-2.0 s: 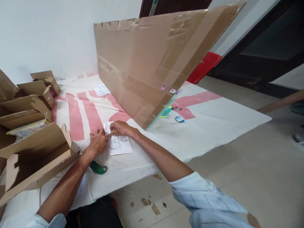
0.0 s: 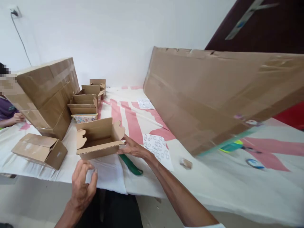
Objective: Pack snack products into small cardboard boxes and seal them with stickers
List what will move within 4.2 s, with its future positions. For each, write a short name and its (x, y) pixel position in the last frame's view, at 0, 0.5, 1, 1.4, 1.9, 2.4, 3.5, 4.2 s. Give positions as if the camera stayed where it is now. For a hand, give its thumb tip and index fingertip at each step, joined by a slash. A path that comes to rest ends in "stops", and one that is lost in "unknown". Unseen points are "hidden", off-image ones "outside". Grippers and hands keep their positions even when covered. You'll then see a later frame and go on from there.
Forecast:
small open cardboard box: (100, 138) (97, 135) (84, 121) (82, 117) stops
small white sticker: hidden hidden hidden hidden (100, 171) (105, 172) (107, 172) (110, 173)
left hand: (93, 169)/(95, 171) (85, 159)/(85, 149) (87, 132)/(82, 132) (88, 140)/(86, 135) (96, 174)/(102, 167) (105, 175)/(106, 176) (105, 174)/(108, 179) (107, 175)/(110, 181)

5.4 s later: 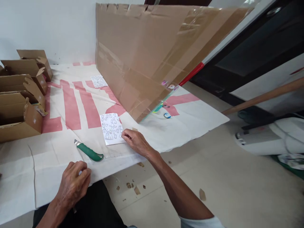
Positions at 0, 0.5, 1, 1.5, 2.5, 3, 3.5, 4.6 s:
left hand: (87, 170)/(91, 174) (87, 172)/(91, 175) (88, 171)/(92, 173) (88, 171)/(91, 174) (86, 173)/(88, 178) (82, 178)/(87, 179) (92, 154)/(96, 155) (118, 128)/(120, 130)

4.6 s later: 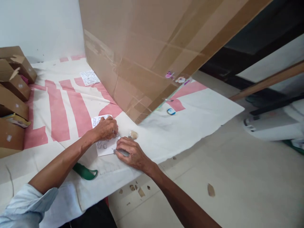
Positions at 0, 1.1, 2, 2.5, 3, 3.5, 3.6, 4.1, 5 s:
small white sticker: hidden hidden hidden hidden (118, 143) (116, 147) (116, 147) (115, 151) (114, 152)
left hand: (113, 135)/(115, 137) (109, 133)/(110, 129) (107, 133)/(110, 133) (109, 132)/(110, 131) (119, 146)/(117, 144) (117, 156)/(117, 149) (118, 155)/(116, 150) (117, 157)/(114, 154) (113, 155)/(111, 156)
right hand: (117, 149)/(117, 153) (119, 144)/(119, 146) (118, 147)/(118, 147) (118, 147)/(118, 147) (118, 144)/(118, 147) (118, 148)/(117, 150) (118, 148)/(117, 151) (116, 152)/(116, 152) (113, 150)/(114, 152)

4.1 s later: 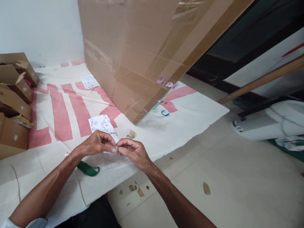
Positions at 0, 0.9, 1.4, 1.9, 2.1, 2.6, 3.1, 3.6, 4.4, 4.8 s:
left hand: (118, 152)/(116, 150) (115, 151)/(113, 152) (106, 147)/(103, 149) (94, 140)/(91, 142) (93, 140)/(91, 142) (95, 140)/(93, 141) (100, 145)/(98, 146) (107, 150)/(106, 153) (98, 142)/(100, 144) (94, 139)/(95, 142)
right hand: (117, 148)/(117, 148) (115, 147)/(115, 149) (118, 143)/(119, 145) (115, 141)/(114, 143) (114, 141)/(113, 143) (114, 141)/(113, 144) (114, 140)/(113, 142) (108, 150)/(109, 152) (114, 128)/(115, 132) (114, 129)/(113, 131)

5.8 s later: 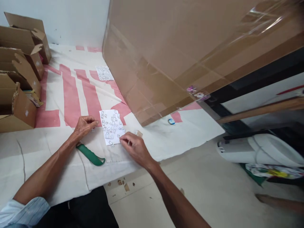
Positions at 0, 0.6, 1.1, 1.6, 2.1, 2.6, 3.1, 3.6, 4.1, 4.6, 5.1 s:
small white sticker: hidden (112, 147) (114, 146) (116, 147) (114, 145) (115, 146) (114, 146) (114, 145) (99, 135) stops
left hand: (99, 123)/(96, 126) (100, 128)/(100, 129) (104, 142)/(109, 144) (107, 136)/(109, 135) (115, 147)/(111, 150) (113, 150)/(111, 149) (115, 149)/(115, 146) (112, 147)/(110, 147) (97, 136)/(96, 137) stops
right hand: (122, 139)/(121, 142) (114, 147)/(114, 148) (116, 147)/(116, 150) (116, 147)/(117, 148) (115, 147)/(116, 148) (115, 148)/(117, 148) (114, 147)/(116, 148) (116, 145)/(116, 147) (112, 143)/(111, 146) (111, 142)/(108, 142) (111, 144)/(109, 147)

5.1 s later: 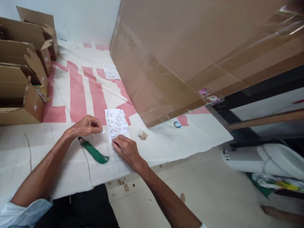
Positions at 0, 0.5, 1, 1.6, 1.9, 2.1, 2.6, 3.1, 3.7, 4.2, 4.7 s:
small white sticker: hidden hidden hidden hidden hidden hidden hidden (106, 133) (111, 137) (113, 140) (118, 143)
left hand: (102, 133)/(101, 133) (110, 137)/(109, 139) (114, 142)/(113, 144) (107, 131)/(105, 130) (106, 130)/(104, 131) (106, 131)/(104, 131) (106, 131)/(105, 132) (110, 124)/(112, 125) (107, 118)/(115, 123) (107, 118)/(116, 124) (116, 130)/(115, 126)
right hand: (115, 142)/(113, 145) (112, 143)/(113, 141) (117, 141)/(115, 142) (123, 141)/(121, 143) (120, 140)/(118, 143) (119, 139)/(118, 143) (119, 139)/(118, 143) (121, 139)/(118, 141) (111, 144)/(111, 140) (114, 142)/(112, 142) (118, 140)/(118, 142)

